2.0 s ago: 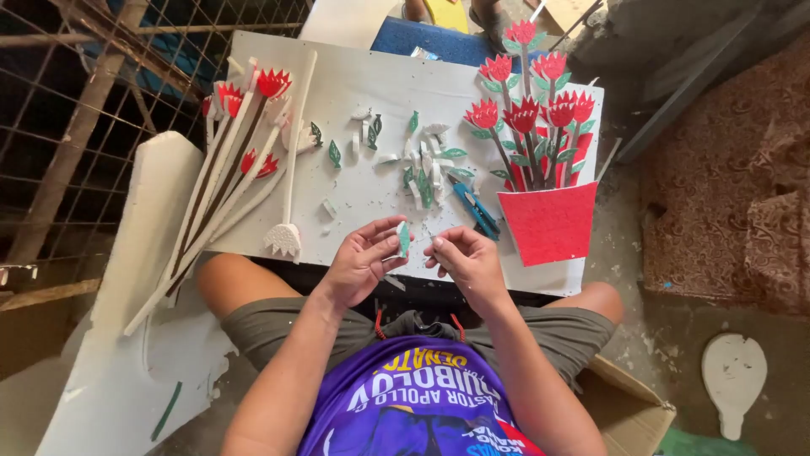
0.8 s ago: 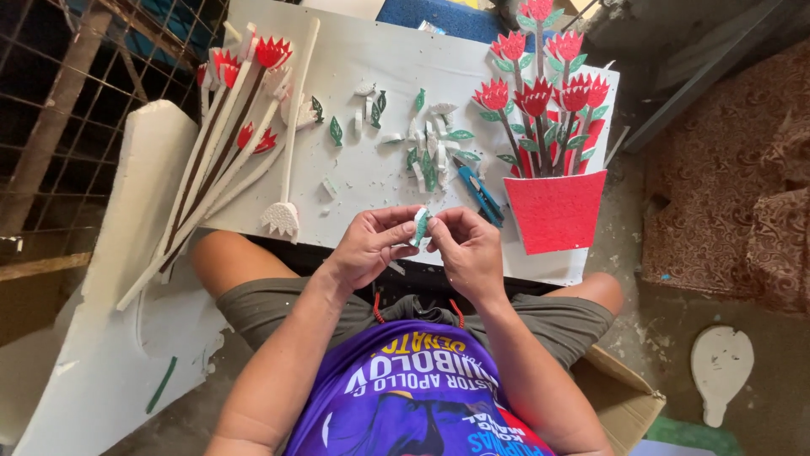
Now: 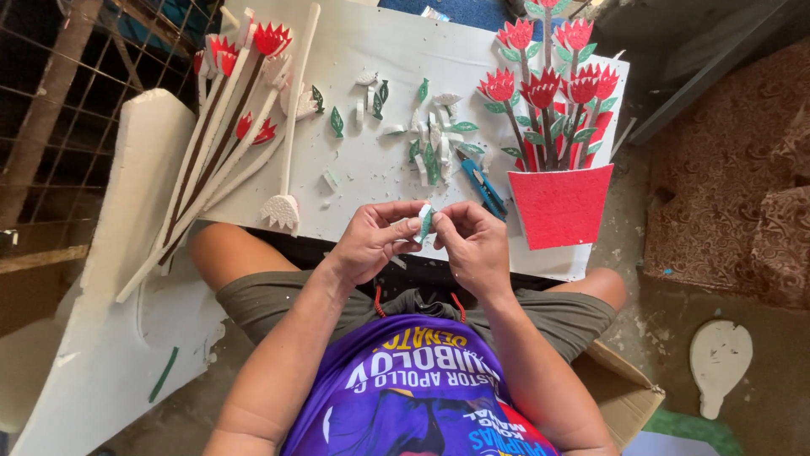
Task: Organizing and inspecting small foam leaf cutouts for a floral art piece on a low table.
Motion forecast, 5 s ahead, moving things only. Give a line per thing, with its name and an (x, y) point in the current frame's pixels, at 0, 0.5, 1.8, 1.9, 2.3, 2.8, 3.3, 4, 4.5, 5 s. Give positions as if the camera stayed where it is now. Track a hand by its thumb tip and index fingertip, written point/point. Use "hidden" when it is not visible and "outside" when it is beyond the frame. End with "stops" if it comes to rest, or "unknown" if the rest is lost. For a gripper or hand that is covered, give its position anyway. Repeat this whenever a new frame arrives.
right hand: (438, 216)/(435, 220) (438, 218)/(434, 223) (436, 223)/(433, 227) (436, 223)/(433, 227) (436, 228)/(435, 231) (446, 224)/(443, 227) (440, 225)/(440, 230) stops

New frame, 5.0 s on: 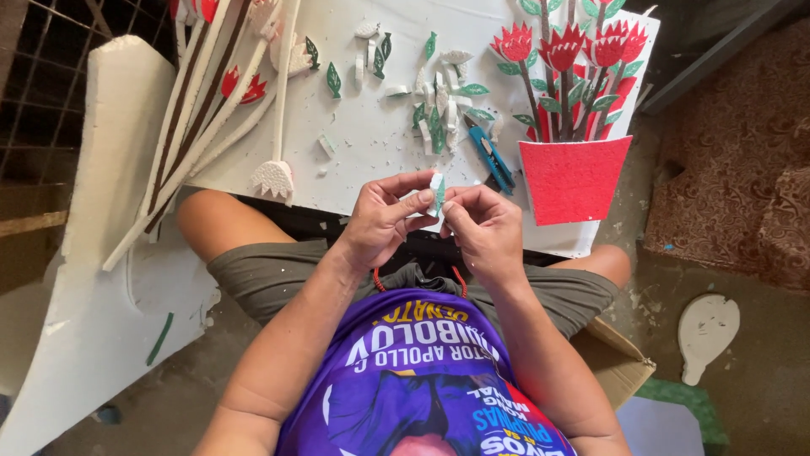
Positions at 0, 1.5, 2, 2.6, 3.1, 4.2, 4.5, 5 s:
right hand: (446, 205)/(443, 211) (450, 199)/(447, 202) (441, 212)/(440, 215) (461, 206)/(461, 211) (467, 193)/(465, 200) (451, 191)/(449, 194) stops

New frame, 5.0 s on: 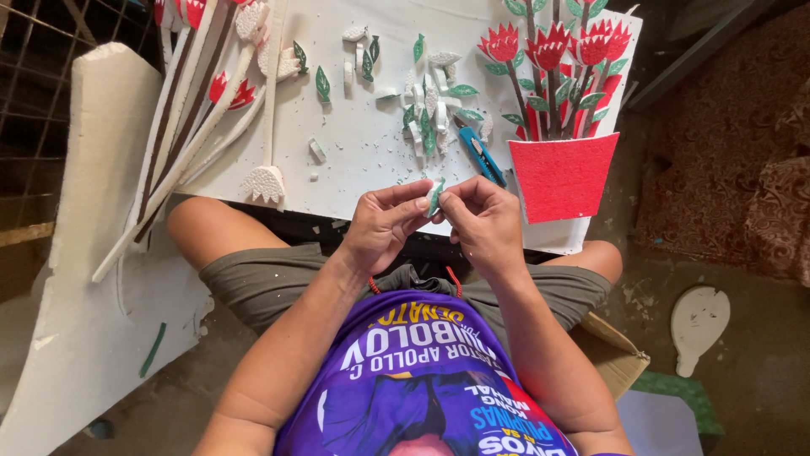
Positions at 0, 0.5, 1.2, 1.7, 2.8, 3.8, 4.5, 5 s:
left hand: (426, 202)/(427, 181) (428, 201)/(429, 180) (428, 201)/(430, 181) (428, 202)/(429, 181) (433, 207)/(435, 187) (421, 200)/(426, 185) (424, 196)/(434, 176) (415, 180)/(426, 166)
right hand: (442, 196)/(441, 199) (446, 198)/(442, 200) (441, 201)/(440, 204) (438, 208)/(437, 211) (449, 197)/(446, 203) (464, 204)/(462, 212) (461, 205)/(462, 214) (449, 216)/(451, 229)

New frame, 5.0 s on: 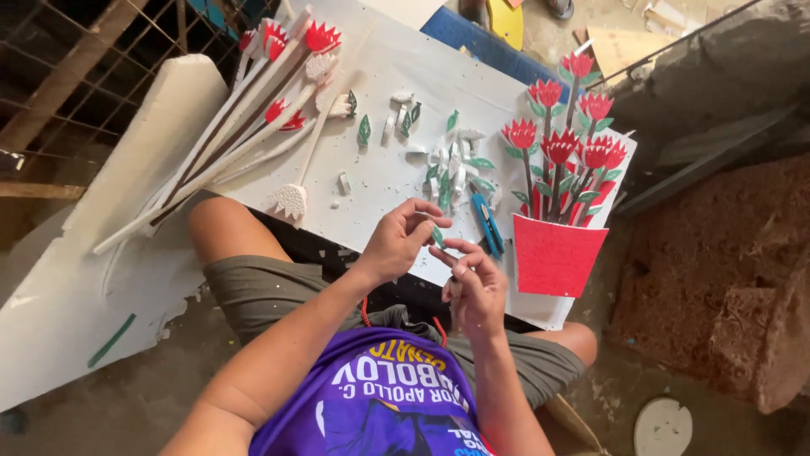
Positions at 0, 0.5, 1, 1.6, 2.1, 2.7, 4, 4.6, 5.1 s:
green and white foam leaf: (437, 237) (434, 220) (435, 225) (439, 241) (440, 244) stops
left hand: (433, 225)/(445, 216) (422, 192)/(438, 183) (431, 223)/(438, 198) (432, 237)/(441, 218) (431, 240)/(440, 219) (435, 242)/(441, 221) (431, 239)/(439, 219) (431, 243)/(440, 223) (434, 246)/(442, 225)
right hand: (457, 263)/(455, 276) (465, 262)/(457, 272) (458, 265)/(454, 272) (451, 243)/(447, 247) (450, 245)/(446, 248) (451, 247)/(447, 250) (450, 251)/(448, 258) stops

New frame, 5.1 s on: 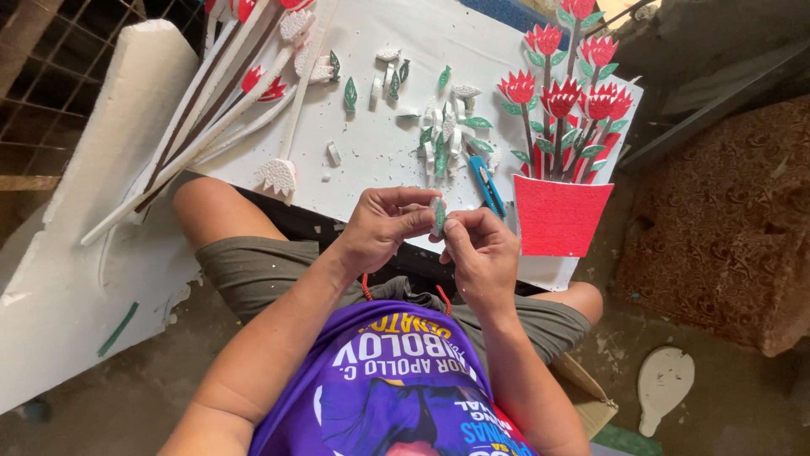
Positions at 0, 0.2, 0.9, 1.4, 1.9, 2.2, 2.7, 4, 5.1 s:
green and white foam leaf: (439, 217) (438, 217) (439, 219) (438, 219) (430, 204) (432, 201) (423, 204) (439, 223) (444, 225)
left hand: (431, 215)/(439, 192) (432, 215)/(438, 192) (431, 215)/(439, 195) (431, 217)/(438, 197) (423, 201)/(434, 177) (427, 197)/(434, 173) (423, 212)/(425, 186) (436, 220)/(439, 205) (441, 223)/(443, 207)
right hand: (448, 220)/(446, 226) (446, 223)/(443, 227) (451, 220)/(448, 226) (443, 225)/(441, 232) (473, 230)/(469, 235) (479, 253)/(475, 260) (467, 245)/(465, 250) (449, 219)/(446, 225) (453, 223)/(447, 228)

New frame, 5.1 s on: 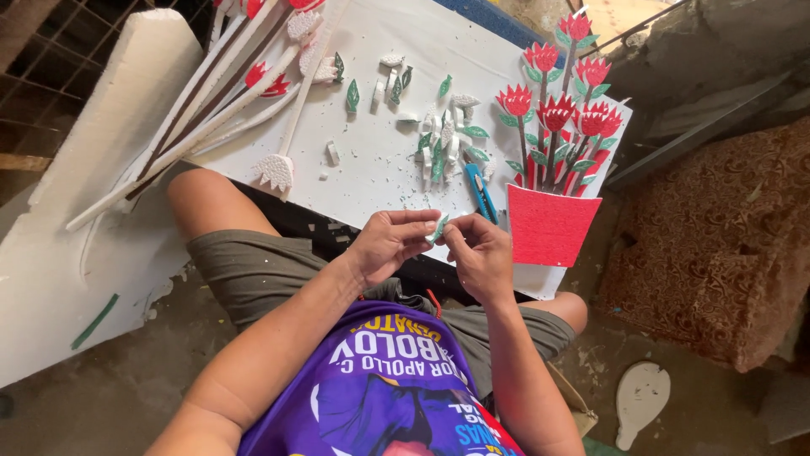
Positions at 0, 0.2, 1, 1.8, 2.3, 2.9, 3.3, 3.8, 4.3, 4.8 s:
left hand: (436, 226)/(439, 211) (436, 226)/(439, 210) (435, 223)/(438, 208) (435, 223)/(438, 209) (433, 223)/(437, 209) (434, 222)/(437, 207) (435, 221)/(437, 207) (433, 219)/(436, 206) (423, 216)/(428, 204) (437, 211)/(435, 206)
right hand: (448, 227)/(442, 232) (449, 226)/(443, 231) (450, 226)/(446, 229) (449, 226)/(445, 228) (450, 222)/(445, 226) (450, 221)/(447, 226) (450, 220)/(445, 226) (449, 218)/(444, 225) (465, 214)/(461, 221) (450, 227)/(448, 234)

